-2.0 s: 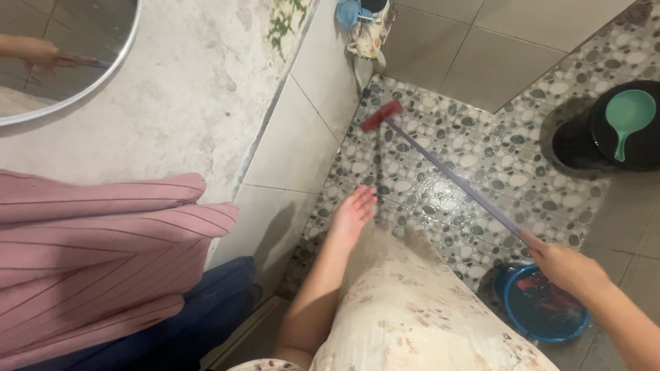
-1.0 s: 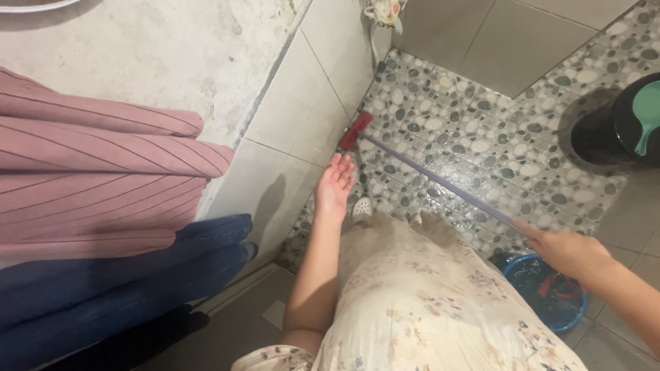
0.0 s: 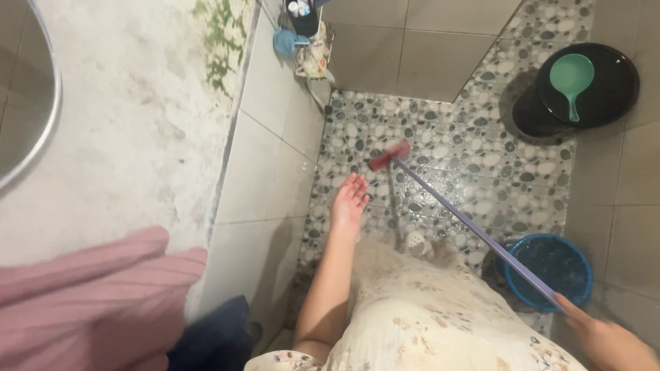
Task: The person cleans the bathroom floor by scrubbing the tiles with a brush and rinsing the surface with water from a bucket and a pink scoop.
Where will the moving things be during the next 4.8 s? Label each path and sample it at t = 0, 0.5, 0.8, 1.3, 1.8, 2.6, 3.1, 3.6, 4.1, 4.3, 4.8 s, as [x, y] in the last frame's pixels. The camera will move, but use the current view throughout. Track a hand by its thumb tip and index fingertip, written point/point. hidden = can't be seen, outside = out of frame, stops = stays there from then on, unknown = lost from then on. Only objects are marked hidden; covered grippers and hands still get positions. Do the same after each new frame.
red floor brush with long purple handle: [474, 228] [441, 245] [432, 224] [410, 267] [445, 191] [475, 215] [410, 296] [501, 241] [488, 258] [517, 217] [437, 268]
left hand: [349, 183]/[354, 175] [349, 146]/[360, 142] [362, 154]/[373, 152] [359, 158]/[370, 158] [361, 155]/[373, 156] [368, 170]/[379, 171] [378, 172]/[388, 174] [382, 164]/[392, 166] [389, 166]/[399, 168] [388, 166]/[397, 167] [378, 171]/[389, 170]
right hand: [566, 328]/[555, 299] [472, 355]/[477, 329] [424, 316]/[433, 294] outside/[398, 367] [421, 255]/[430, 242] [444, 282]/[452, 271] outside [448, 299]/[462, 290] [438, 327]/[453, 316] [473, 280]/[486, 269] [408, 370]/[423, 346]

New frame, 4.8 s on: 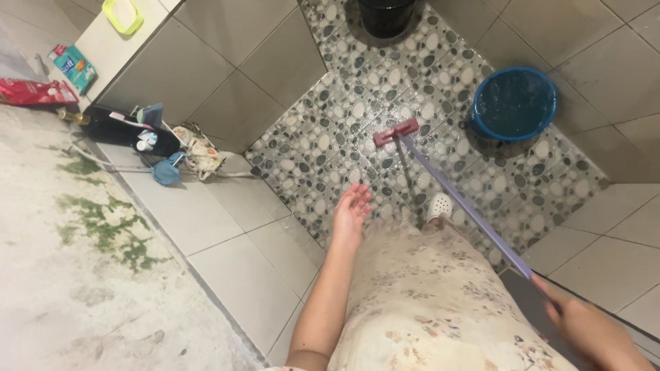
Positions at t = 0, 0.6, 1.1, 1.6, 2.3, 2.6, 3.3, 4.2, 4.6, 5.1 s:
red floor brush with long purple handle: [470, 210] [456, 198] [416, 166] [477, 158] [478, 173] [463, 227] [496, 251] [475, 108] [460, 134] [435, 105]
left hand: [351, 196]/[357, 185] [334, 203]/[337, 190] [321, 211]/[322, 197] [374, 252]/[369, 239] [416, 320]/[403, 308] [413, 348]/[398, 331] [403, 369]/[390, 351] [398, 275]/[387, 264] [359, 216]/[354, 206] [305, 160]/[305, 152]
right hand: [544, 310]/[531, 277] [544, 276]/[528, 251] [492, 221]/[476, 199] [592, 146]/[561, 137] [597, 117]/[556, 122] [571, 184]/[533, 186] [612, 210]/[565, 210] [604, 92]/[572, 88] [573, 160]/[548, 144] [495, 165]/[490, 150]

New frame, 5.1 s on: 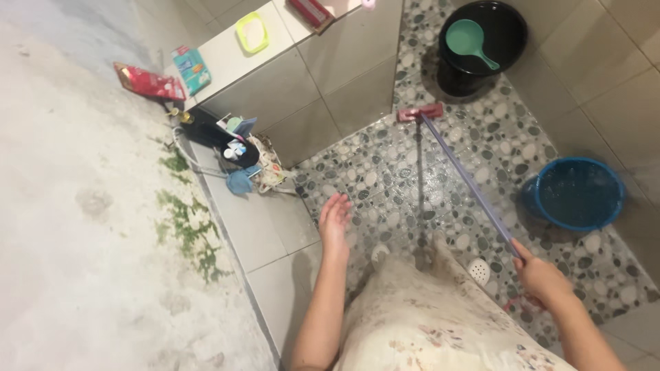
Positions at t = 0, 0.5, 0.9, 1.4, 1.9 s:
red floor brush with long purple handle: [470, 183] [491, 206] [486, 164] [439, 94] [470, 81]
left hand: [336, 204]/[337, 195] [348, 165]/[352, 160] [342, 152]/[346, 147] [391, 109]/[393, 107] [370, 92]/[372, 90]
right hand: [517, 259]/[514, 242] [516, 284]/[520, 262] [503, 259]/[511, 219] [479, 155]/[470, 134] [538, 126]/[528, 112]

